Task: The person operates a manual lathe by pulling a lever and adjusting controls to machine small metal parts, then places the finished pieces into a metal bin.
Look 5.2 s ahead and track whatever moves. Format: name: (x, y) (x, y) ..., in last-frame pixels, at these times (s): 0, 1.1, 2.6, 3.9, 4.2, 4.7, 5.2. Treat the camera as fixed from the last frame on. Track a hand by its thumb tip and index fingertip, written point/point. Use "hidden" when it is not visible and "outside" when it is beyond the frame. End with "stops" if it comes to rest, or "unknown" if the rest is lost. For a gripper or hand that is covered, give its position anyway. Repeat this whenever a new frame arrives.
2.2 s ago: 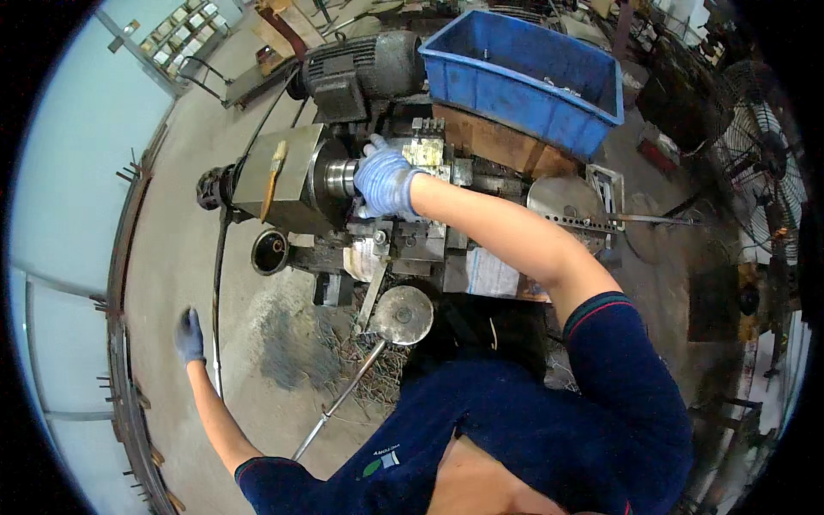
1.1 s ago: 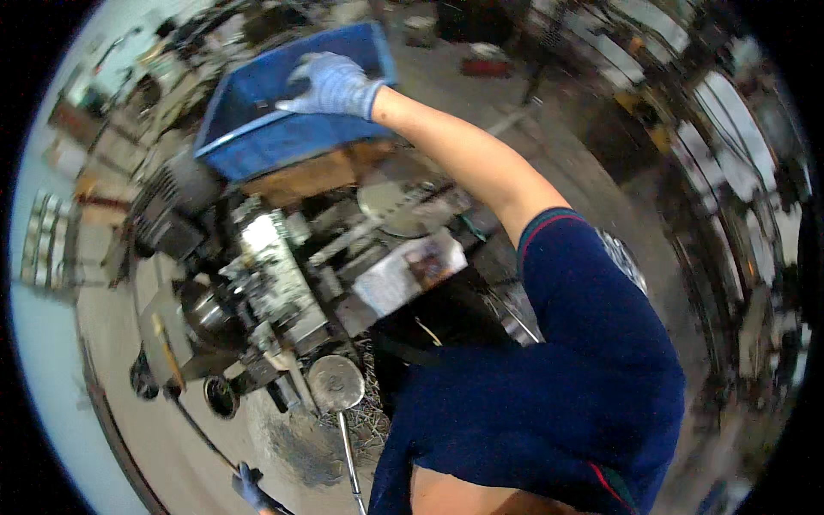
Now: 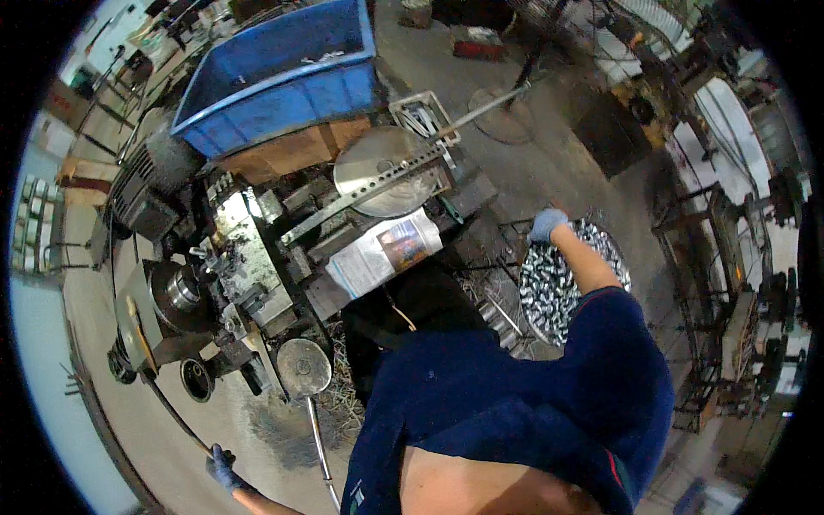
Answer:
long curved clamping lever: (191, 434) (211, 447) (199, 461) stops
steel feed lever with large disc: (448, 130) (448, 130) (448, 130) (469, 181) (467, 170) (442, 134) (449, 133)
small shiny metal part: (536, 233) (204, 265) (212, 269) stops
left hand: (212, 444)/(216, 448) (245, 460)/(245, 460) (258, 378)/(253, 372) (332, 414)/(323, 409) (334, 419)/(329, 420) (267, 398)/(267, 394) (256, 366)/(253, 371)
right hand: (530, 238)/(542, 228) (230, 301)/(213, 269) (398, 159)/(405, 139) (513, 205)/(530, 198) (511, 178)/(525, 169) (459, 150)/(469, 117) (478, 209)/(489, 200)

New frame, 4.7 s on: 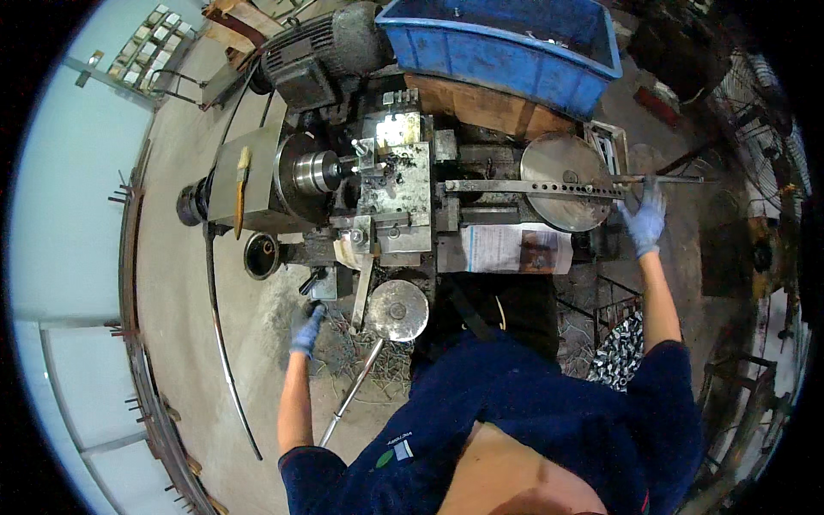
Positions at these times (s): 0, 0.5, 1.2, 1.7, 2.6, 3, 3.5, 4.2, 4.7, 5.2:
long curved clamping lever: (216, 335) (216, 335) (216, 335) (237, 324) (227, 297) (217, 257) (220, 267) (232, 364) (232, 364) (233, 355)
small shiny metal part: hidden hidden hidden hidden hidden hidden (649, 314) (432, 218) (381, 204) (353, 157)
left hand: (320, 306)/(320, 302) (326, 271)/(318, 273) (297, 285)/(291, 281) (248, 335)/(251, 349) (243, 320)/(243, 320) (243, 314)/(246, 317) (238, 320)/(237, 322) (409, 229)/(435, 220) (364, 219)/(367, 227) (234, 338)/(228, 338)
right hand: (624, 199)/(647, 178) (611, 260)/(622, 258) (366, 199)/(374, 163) (355, 201)/(348, 178) (537, 32)/(556, 17) (687, 284)/(691, 291) (653, 308)/(661, 312) (446, 322)/(427, 267) (371, 296)/(375, 240) (334, 207)/(346, 175)

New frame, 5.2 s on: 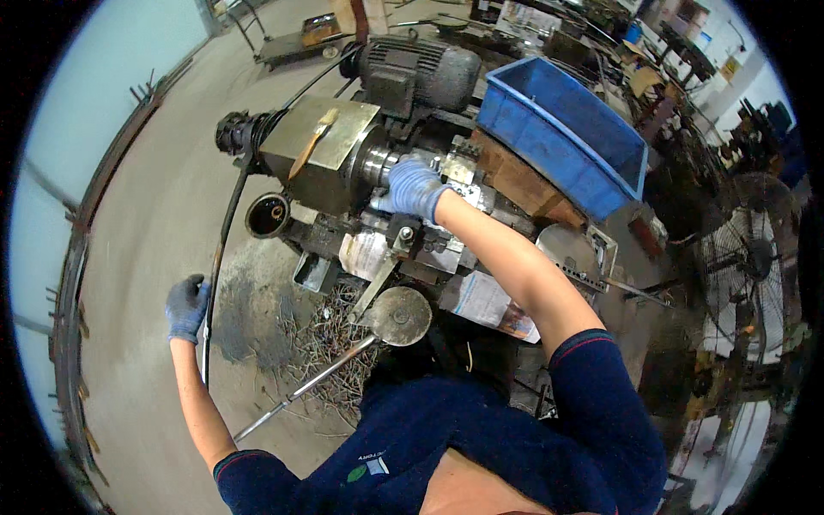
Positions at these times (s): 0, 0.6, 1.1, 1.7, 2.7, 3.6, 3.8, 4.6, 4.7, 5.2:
long curved clamping lever: (211, 296) (184, 260) (200, 268) (200, 268) (200, 268) (200, 268) (200, 268) (203, 259) (207, 271) (218, 261)
steel feed lever with large disc: (615, 285) (615, 285) (615, 285) (607, 283) (593, 316) (614, 275) stops
small shiny metal part: (399, 174) (403, 166) (400, 179) (400, 179) (400, 179) (400, 179) (400, 179) (395, 172) (386, 173) (411, 142)
left hand: (211, 282)/(203, 280) (178, 281)/(177, 280) (309, 275)/(304, 267) (300, 301)/(297, 290) (342, 364)/(336, 356) (311, 272)/(298, 263) (317, 270)/(305, 267) (178, 279)/(182, 290) (196, 295)/(202, 309) (225, 290)/(226, 293)
right hand: (377, 205)/(397, 184) (365, 177)/(387, 171) (542, 231)/(556, 223) (628, 307)/(643, 294) (602, 353)/(613, 358) (576, 341)/(590, 339) (579, 340)/(588, 340) (384, 210)/(391, 184) (386, 211)/(391, 186) (419, 158)/(441, 149)

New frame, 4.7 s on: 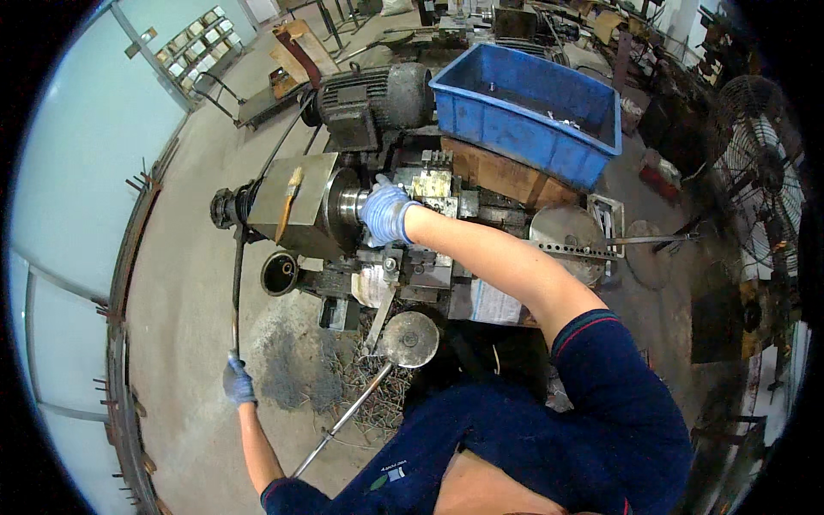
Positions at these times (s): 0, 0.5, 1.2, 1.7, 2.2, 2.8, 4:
long curved clamping lever: (236, 332) (243, 322) (252, 289) (252, 284) (247, 325) (245, 328) (211, 326)
small shiny metal part: (373, 205) (381, 172) hidden hidden hidden hidden hidden
small shiny metal part: hidden hidden hidden (635, 381) (687, 354) (393, 197) (388, 198)
left hand: (233, 353)/(243, 365) (259, 344)/(261, 346) (248, 340)/(248, 338) (244, 334)/(244, 332) (251, 339)/(249, 343) (261, 366)/(255, 371) (219, 331)/(214, 327)
right hand: (378, 243)/(378, 217) (385, 189)/(407, 172) (674, 223)/(679, 223) (643, 370)/(652, 379) (691, 346)/(685, 339) (378, 240)/(390, 212) (358, 217)/(376, 198)

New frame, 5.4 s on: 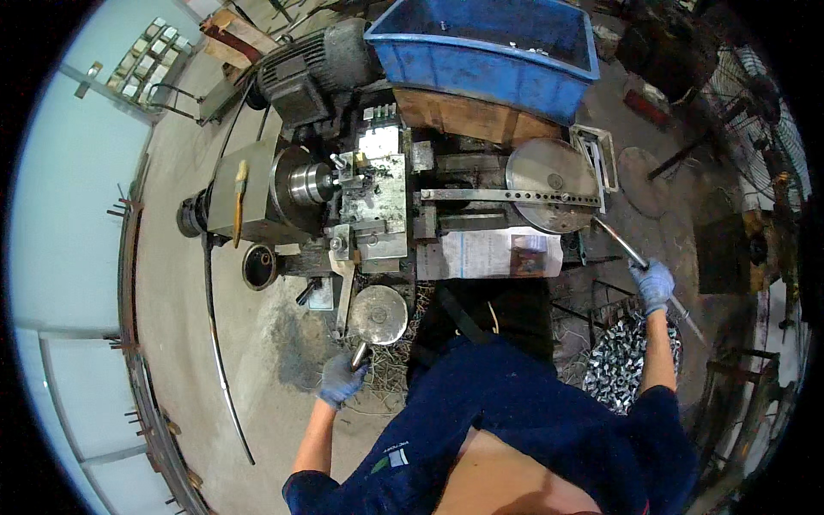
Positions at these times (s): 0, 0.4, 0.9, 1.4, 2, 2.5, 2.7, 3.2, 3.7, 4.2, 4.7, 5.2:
long curved clamping lever: (216, 350) (216, 350) (216, 350) (216, 350) (216, 350) (216, 350) (226, 327) (226, 317) (222, 300) (214, 254) (216, 275) (205, 318)
steel feed lever with large disc: (603, 227) (601, 228) (608, 178) (614, 178) stops
small shiny metal part: (339, 182) (339, 182) (339, 182) (339, 182) (339, 182) (317, 184) (320, 175) (336, 119) hidden hidden hidden hidden
left hand: (369, 367)/(361, 360) (368, 364)/(360, 359) (371, 363)/(366, 360) (310, 292)/(298, 287) (318, 293)/(312, 295) (206, 342)/(206, 344) (241, 354)/(241, 368) (247, 342)/(248, 342) (239, 340)/(238, 336) (234, 338)/(237, 336) (238, 345)/(239, 342) (220, 342)/(227, 339)
right hand: (631, 262)/(648, 267) (627, 276)/(643, 278) (638, 175)/(655, 160) (608, 255)/(623, 249) (592, 202)/(604, 195) (319, 223)/(319, 194) (326, 218)/(317, 197) (332, 137)/(367, 117) (534, 46)/(550, 42) (665, 309)/(672, 316) (653, 314)/(664, 323) (656, 301)/(663, 316)

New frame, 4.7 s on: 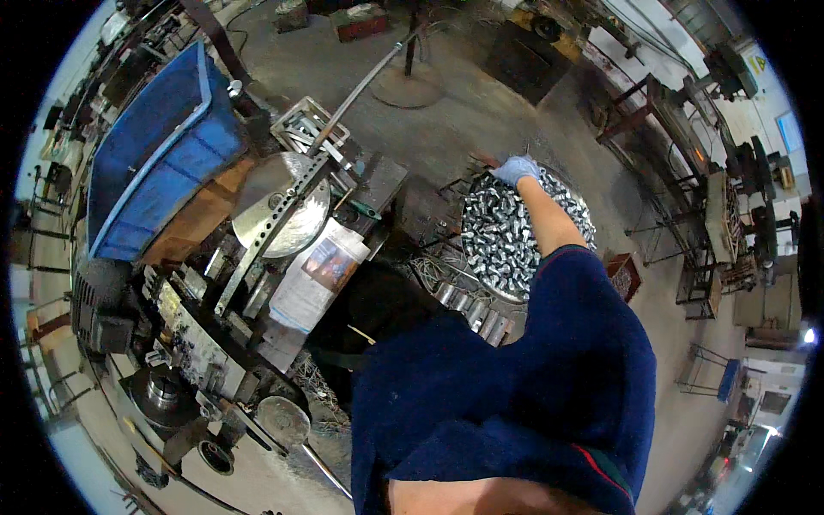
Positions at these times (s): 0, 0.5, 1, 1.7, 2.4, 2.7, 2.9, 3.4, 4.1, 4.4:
long curved clamping lever: (203, 493) outside (252, 512) (252, 513) (252, 513) (249, 510) (249, 508) (256, 513) outside outside
round steel collet chuck: (163, 388) (163, 388) (163, 388) (163, 388) (163, 388) (163, 388) (163, 388) (163, 388) (179, 364) (176, 362)
small shiny metal part: (500, 179) (491, 171) (485, 133) (335, 248) (168, 421) (164, 382) (164, 373) (167, 377) (174, 369) (174, 369)
left hand: outside/(273, 513) outside (271, 509)/(274, 508) (266, 508)/(269, 506) (272, 510)/(274, 510) (272, 507)/(277, 508) (272, 506)/(278, 508) (279, 511)/(281, 514) outside outside
right hand: (493, 170)/(512, 165) (484, 159)/(505, 161) (478, 122)/(470, 124) (210, 507)/(181, 475) (191, 438)/(177, 404) (195, 397)/(180, 375) (193, 396)/(179, 372) (192, 401)/(182, 374) (163, 402)/(163, 372) (158, 404)/(155, 374)

